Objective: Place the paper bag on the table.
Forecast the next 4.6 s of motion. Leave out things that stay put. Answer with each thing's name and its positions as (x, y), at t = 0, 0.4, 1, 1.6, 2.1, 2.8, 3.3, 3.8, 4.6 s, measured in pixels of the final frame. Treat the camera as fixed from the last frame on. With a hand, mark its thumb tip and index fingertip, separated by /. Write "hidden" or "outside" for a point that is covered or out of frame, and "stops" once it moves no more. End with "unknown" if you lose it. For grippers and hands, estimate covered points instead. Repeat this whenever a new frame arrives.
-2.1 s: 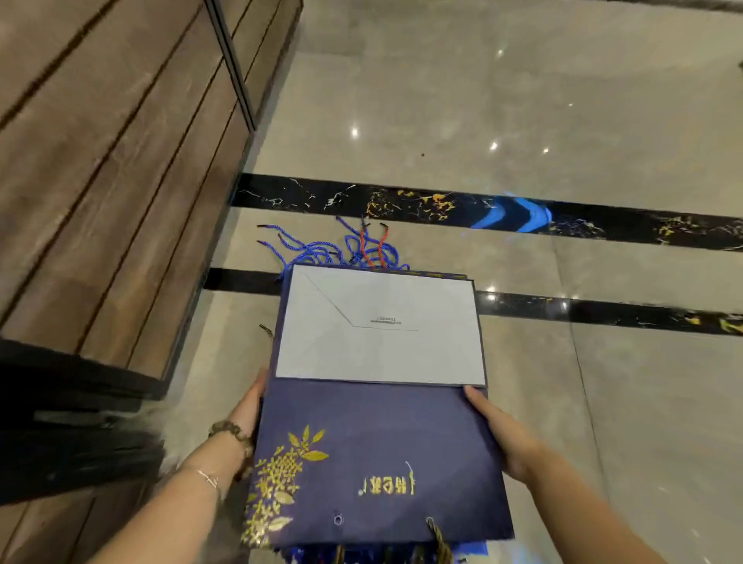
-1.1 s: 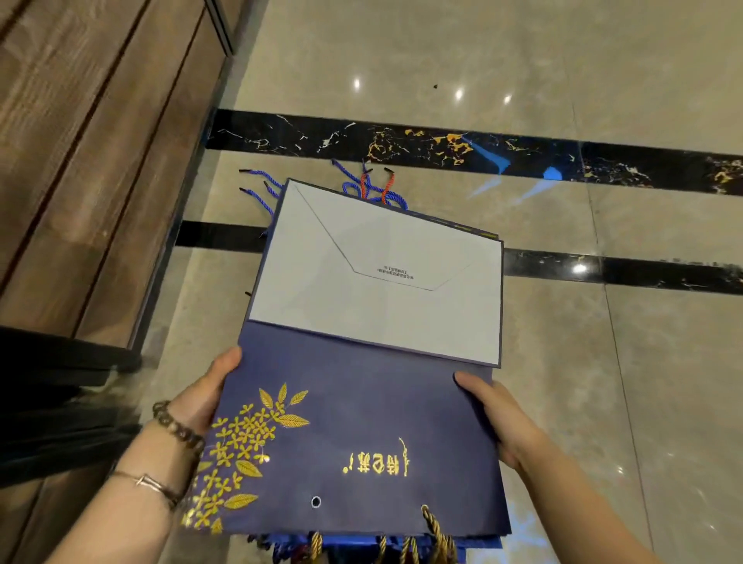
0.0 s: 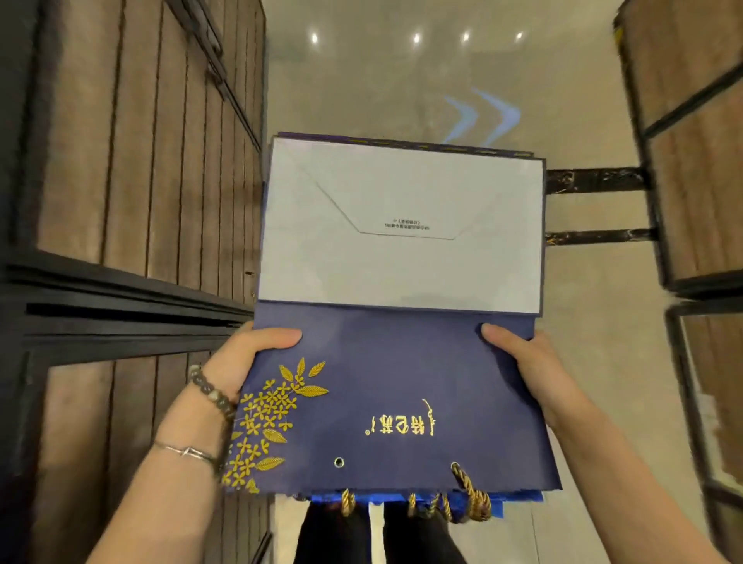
stack of paper gift bags: (397, 323) (635, 502) outside hidden hidden hidden hidden hidden hidden
navy paper bag with gold cord handles: (397, 316) outside hidden hidden hidden hidden hidden hidden hidden
left hand: (304, 356)/(313, 339) outside/(524, 512) unknown
right hand: (490, 331)/(481, 330) outside unknown

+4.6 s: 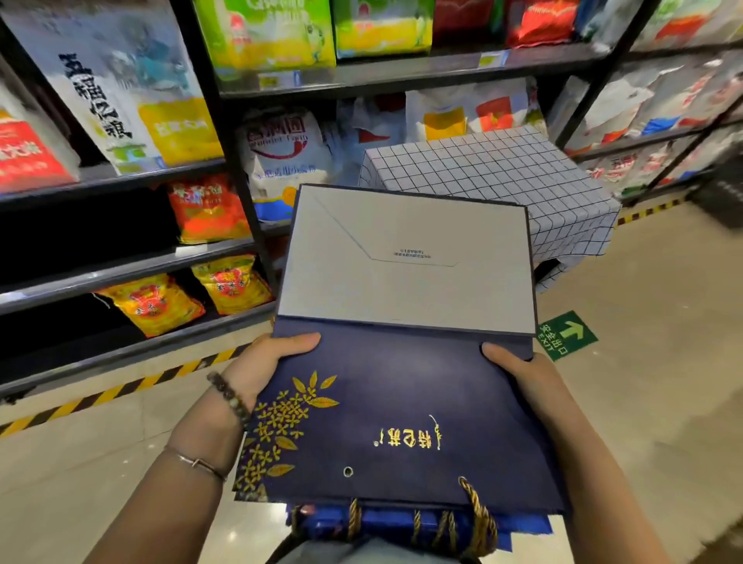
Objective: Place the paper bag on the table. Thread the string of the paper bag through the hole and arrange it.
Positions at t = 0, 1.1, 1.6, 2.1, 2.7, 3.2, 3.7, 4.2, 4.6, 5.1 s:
stack of paper gift bags: (404, 358) (464, 228) (471, 194) (464, 202) (462, 201) (472, 219) (500, 211) stops
navy paper bag with gold cord handles: (404, 343) (475, 198) (479, 164) (469, 173) (467, 168) (474, 167) (518, 166) (520, 161) (512, 163) (507, 163)
left hand: (317, 337)/(326, 339) (427, 193)/(426, 199) (442, 169)/(439, 171) (433, 180)/(431, 183) (436, 169)/(433, 174) (436, 171)/(450, 178) (479, 141)/(468, 144) (537, 160)/(523, 178) (496, 152)/(502, 144) (486, 129)/(489, 122)
right hand: (479, 343)/(475, 341) (522, 196)/(520, 203) (514, 154)/(511, 162) (502, 166)/(499, 171) (498, 161)/(498, 172) (502, 160)/(497, 175) (550, 178)/(542, 177) (524, 154)/(531, 159) (513, 158)/(521, 161) (493, 163)/(504, 173)

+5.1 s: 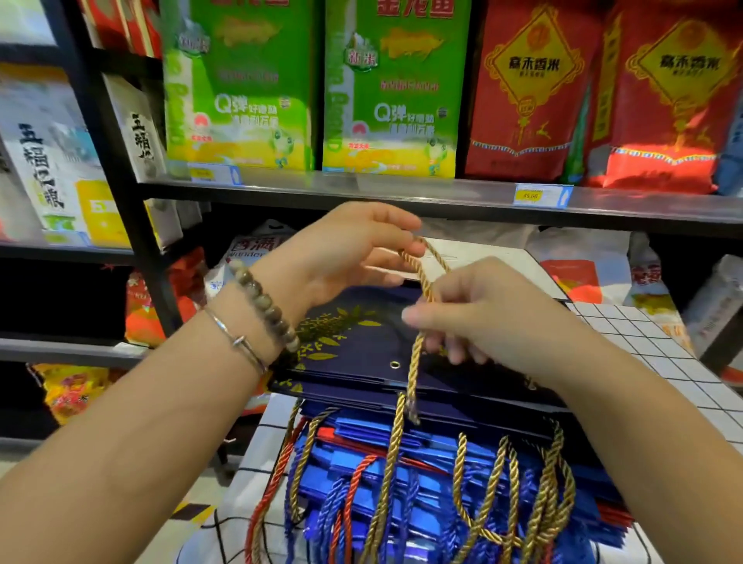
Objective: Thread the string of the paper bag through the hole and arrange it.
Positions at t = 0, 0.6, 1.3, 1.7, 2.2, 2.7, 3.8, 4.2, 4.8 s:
navy paper bag with gold cord handles: (447, 328) (440, 331) (433, 328) (433, 325) (432, 326) (439, 319) (443, 304) (447, 312) (458, 313)
left hand: (415, 244)/(420, 230) (394, 323)/(393, 334) (414, 346)/(398, 295) (405, 374)/(397, 349) (402, 389)/(385, 361) (393, 371)/(375, 352) (388, 303)/(370, 315) (396, 306)/(374, 320) (411, 321)/(417, 306)
right hand: (393, 315)/(425, 347) (416, 264)/(438, 285) (394, 330)/(385, 335) (416, 346)/(413, 341) (412, 348)/(410, 358) (400, 349)/(392, 361) (407, 287)/(389, 292) (420, 311)/(411, 308) (413, 326)/(426, 325)

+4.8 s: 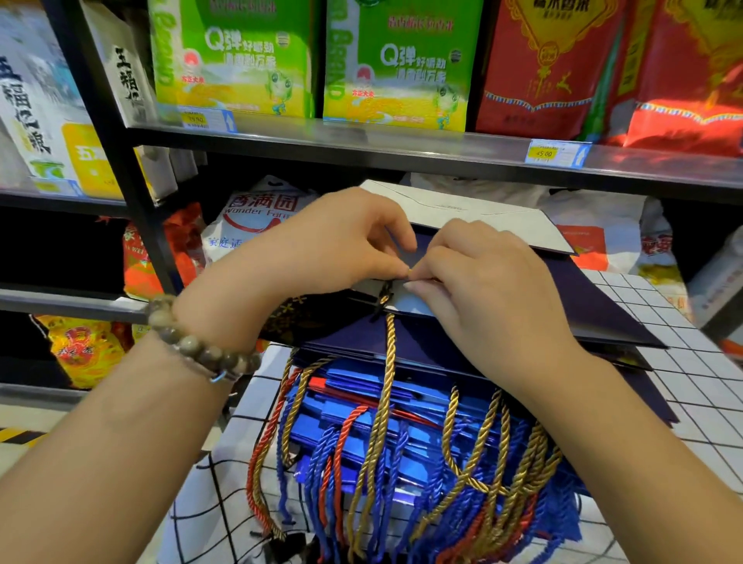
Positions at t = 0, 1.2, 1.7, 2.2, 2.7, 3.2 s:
navy paper bag with gold cord handles: (459, 267) (397, 198) (440, 92) (413, 263) (400, 277) (414, 280)
left hand: (409, 275)/(416, 260) (399, 258)/(400, 235) (477, 166)/(444, 16) (479, 242)/(505, 215) (482, 264)/(474, 282) (411, 203)/(394, 230)
right hand: (411, 279)/(424, 279) (357, 170)/(368, 165) unknown

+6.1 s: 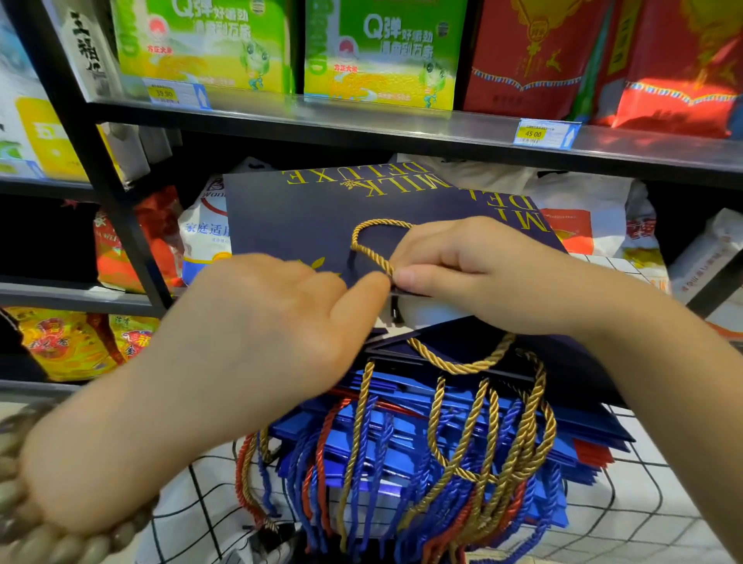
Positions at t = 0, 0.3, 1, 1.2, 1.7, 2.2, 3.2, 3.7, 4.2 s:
navy paper bag with gold cord handles: (401, 250) (399, 250) (417, 253) (422, 253) (434, 255) (412, 251) (420, 265) (405, 262) (373, 250)
right hand: (386, 288)/(393, 307) (376, 273)/(368, 286) (387, 257)/(379, 265) (390, 264)/(376, 268) (407, 283)/(397, 290) (493, 230)/(498, 238) (527, 253)/(511, 273) (507, 256)/(495, 276) (475, 243)/(477, 260)

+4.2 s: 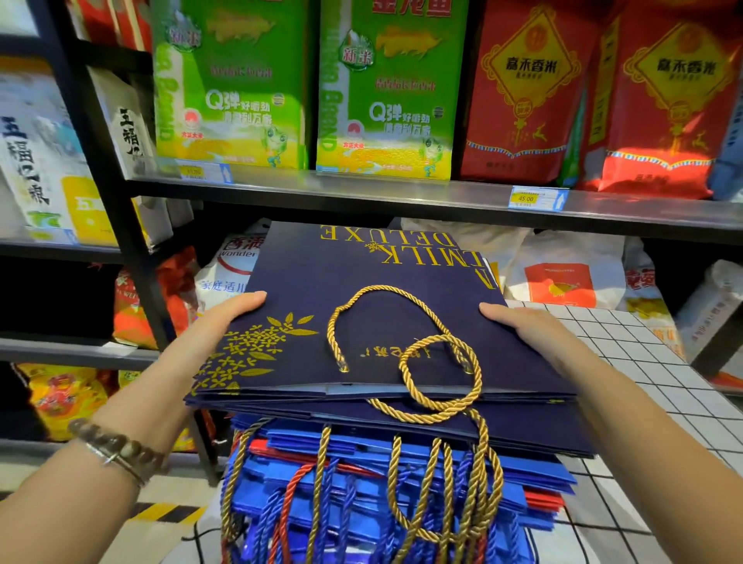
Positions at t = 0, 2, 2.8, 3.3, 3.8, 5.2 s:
navy paper bag with gold cord handles: (381, 314) (647, 397) (637, 409) (653, 390) stops
navy paper bag with gold cord handles: (435, 424) (435, 424) (435, 424) (435, 424) (382, 334) (388, 335)
left hand: (274, 300)/(282, 289) (603, 383)/(564, 356) (593, 380)/(573, 346) (531, 384)/(535, 342) (443, 392)/(444, 400) (354, 362)/(349, 382)
right hand: (477, 304)/(480, 319) (705, 398)/(727, 392) (571, 398)/(586, 359) (572, 370)/(548, 359) (462, 416)/(471, 431) (352, 296)/(358, 317)

